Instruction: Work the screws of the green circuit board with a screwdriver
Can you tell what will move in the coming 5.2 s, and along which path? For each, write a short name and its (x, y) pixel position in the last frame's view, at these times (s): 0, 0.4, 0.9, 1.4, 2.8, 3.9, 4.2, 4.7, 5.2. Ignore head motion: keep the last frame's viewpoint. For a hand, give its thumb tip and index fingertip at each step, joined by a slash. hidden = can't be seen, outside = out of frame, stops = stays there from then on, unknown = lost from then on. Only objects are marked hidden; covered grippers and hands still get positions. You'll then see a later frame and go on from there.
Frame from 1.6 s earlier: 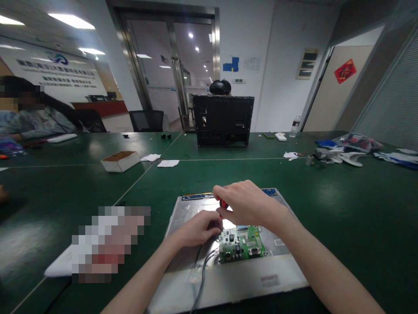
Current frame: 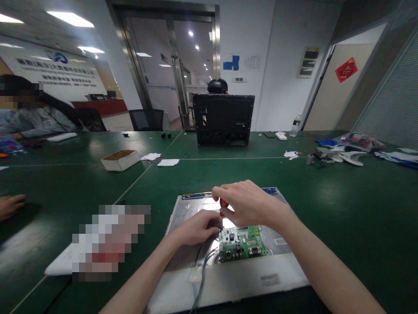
right hand: (224, 210)/(218, 203) (223, 208)/(219, 201) (222, 208)/(219, 202) (213, 207)/(222, 198) (219, 206)/(220, 198) (224, 208)/(218, 200) (225, 206)/(219, 199) (221, 205)/(219, 199) (221, 206)/(219, 200)

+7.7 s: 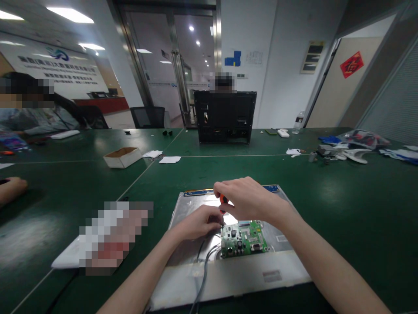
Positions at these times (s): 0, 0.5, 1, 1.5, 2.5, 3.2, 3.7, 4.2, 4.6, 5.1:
left hand: (218, 228)/(223, 229) (218, 228)/(222, 230) (218, 228)/(223, 230) (217, 228)/(223, 229) (219, 228)/(223, 230) (219, 228)/(223, 228) (219, 227)/(223, 230) (219, 228)/(223, 231) (220, 228)/(222, 229) (216, 218)/(219, 217)
right hand: (223, 205)/(221, 200) (222, 202)/(222, 196) (220, 204)/(222, 196) (224, 201)/(226, 191) (222, 206)/(223, 198) (225, 206)/(220, 201) (225, 204)/(222, 199) (224, 204)/(222, 199) (227, 204)/(224, 197) (228, 201)/(228, 193)

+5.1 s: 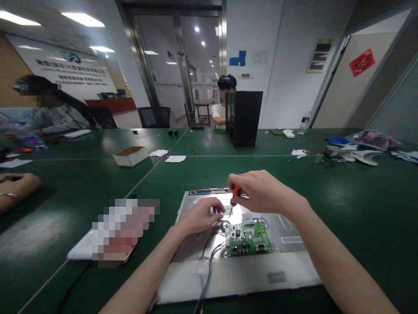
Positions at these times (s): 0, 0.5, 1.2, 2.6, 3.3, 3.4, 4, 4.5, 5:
orange and black screwdriver: (235, 195) (236, 194) (245, 188) (244, 199) (241, 213) (239, 215) (238, 217) (239, 220) (237, 226)
left hand: (221, 217)/(223, 216) (215, 211)/(219, 213) (209, 214)/(213, 217) (223, 257)/(229, 257) (222, 252)/(231, 255) (222, 252)/(231, 253) (223, 254)/(233, 258) (222, 254)/(229, 259) (223, 255)/(233, 258)
right hand: (234, 200)/(233, 192) (235, 199)/(234, 192) (245, 191)/(246, 184) (244, 202)/(245, 197) (242, 216)/(237, 209) (240, 218)/(235, 213) (238, 219)/(235, 214) (240, 224)/(236, 218) (237, 229)/(234, 226)

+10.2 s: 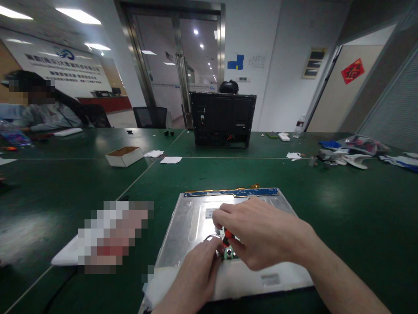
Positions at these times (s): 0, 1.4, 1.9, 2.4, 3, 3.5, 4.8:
right hand: (231, 244)/(222, 233) (226, 232)/(225, 225) (227, 235)/(221, 226) (228, 239)/(224, 230) (229, 232)/(226, 224) (232, 236)/(229, 230) (224, 232)/(222, 223)

